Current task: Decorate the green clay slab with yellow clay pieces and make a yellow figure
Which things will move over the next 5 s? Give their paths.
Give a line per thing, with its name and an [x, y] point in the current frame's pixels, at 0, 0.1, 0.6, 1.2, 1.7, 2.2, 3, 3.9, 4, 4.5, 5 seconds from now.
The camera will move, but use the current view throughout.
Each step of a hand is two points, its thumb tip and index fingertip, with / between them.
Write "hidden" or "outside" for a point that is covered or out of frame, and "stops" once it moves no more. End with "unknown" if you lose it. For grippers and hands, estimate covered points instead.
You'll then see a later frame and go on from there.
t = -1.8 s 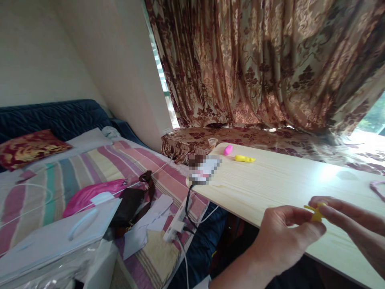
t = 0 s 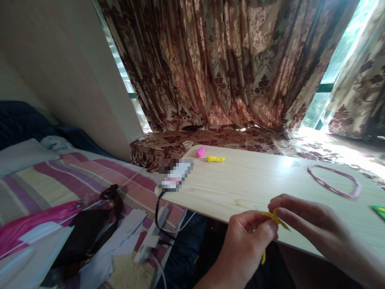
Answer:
yellow clay stick figure: [273, 222] [272, 221] [271, 222] [271, 223] [273, 222] [273, 222] [274, 225] [279, 236] [279, 237] [280, 238] [275, 216]
left hand: [277, 221]/[284, 225] [276, 218]/[284, 226] [275, 216]/[281, 223] [275, 217]/[282, 226] [278, 222]/[281, 222] [277, 222]/[279, 222] [279, 223]/[277, 218] [281, 225]/[287, 228] [282, 225]/[287, 228] [281, 225]/[289, 227] [282, 221]/[275, 213]
right hand: [277, 213]/[273, 218] [277, 214]/[272, 219] [277, 214]/[269, 211] [278, 212]/[272, 212] [276, 213]/[276, 223] [276, 212]/[278, 222] [287, 206]/[280, 212] [289, 217]/[282, 218] [290, 217]/[282, 218] [292, 220]/[282, 221] [284, 204]/[276, 208]

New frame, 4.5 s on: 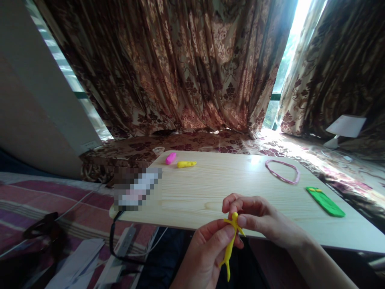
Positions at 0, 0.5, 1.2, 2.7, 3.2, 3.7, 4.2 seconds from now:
yellow clay stick figure: [231, 240] [229, 219] [229, 222] [225, 227] [224, 230] [223, 227] [221, 224]
left hand: [233, 227]/[240, 226] [235, 222]/[231, 215] [232, 222]/[231, 218] [226, 220]/[229, 222] [225, 219]/[229, 221] [225, 219]/[226, 216] [221, 213]/[220, 207]
right hand: [239, 221]/[233, 222] [235, 206]/[230, 211] [237, 206]/[228, 206] [240, 207]/[224, 197] [238, 211]/[221, 204] [241, 208]/[224, 198] [227, 211]/[226, 211]

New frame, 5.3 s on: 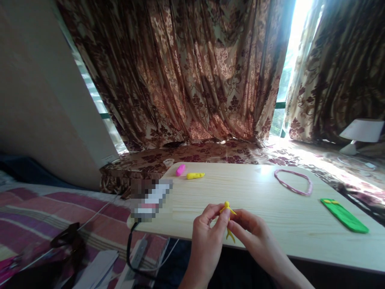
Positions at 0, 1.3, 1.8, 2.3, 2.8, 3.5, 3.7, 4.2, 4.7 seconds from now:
yellow clay stick figure: [229, 218] [228, 229] [229, 228] [227, 228] [223, 222] [224, 219] [224, 219] [224, 220] [229, 216]
left hand: [230, 210]/[232, 204] [225, 215]/[232, 212] [227, 215]/[227, 209] [227, 214]/[227, 212] [222, 211]/[222, 209] [226, 217]/[226, 213] [225, 217]/[226, 213] [226, 218]/[226, 214] [224, 218]/[227, 217]
right hand: [229, 223]/[225, 224] [229, 225]/[226, 231] [228, 225]/[227, 232] [227, 226]/[225, 234] [228, 232]/[227, 240] [232, 228]/[232, 242] [233, 226]/[233, 241] [232, 226]/[230, 237] [231, 222]/[229, 228]

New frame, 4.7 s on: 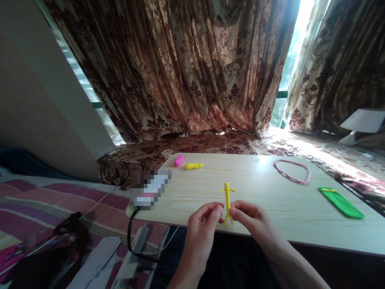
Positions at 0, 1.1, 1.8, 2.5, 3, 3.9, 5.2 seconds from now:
yellow clay stick figure: [228, 204] [226, 203] [225, 203] [222, 213] [221, 215] [230, 222] [221, 212]
left hand: [223, 206]/[226, 205] [227, 214]/[231, 216] [226, 211]/[232, 211] [222, 211]/[225, 210] [223, 214]/[228, 214] [234, 221]/[235, 221] [222, 211]/[223, 207]
right hand: [230, 210]/[228, 216] [229, 207]/[225, 211] [227, 207]/[224, 212] [222, 208]/[219, 202] [219, 210]/[220, 214] [231, 208]/[226, 208] [238, 212]/[235, 216]

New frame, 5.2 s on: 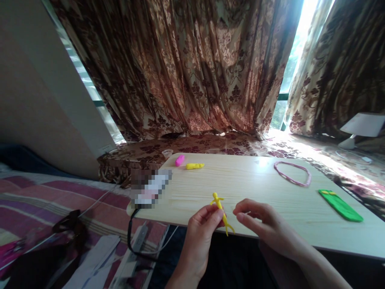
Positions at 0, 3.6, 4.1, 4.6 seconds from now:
yellow clay stick figure: [222, 212] [336, 203] stops
right hand: [239, 212]/[235, 216] [340, 191]/[348, 199] [329, 189]/[331, 194] unknown

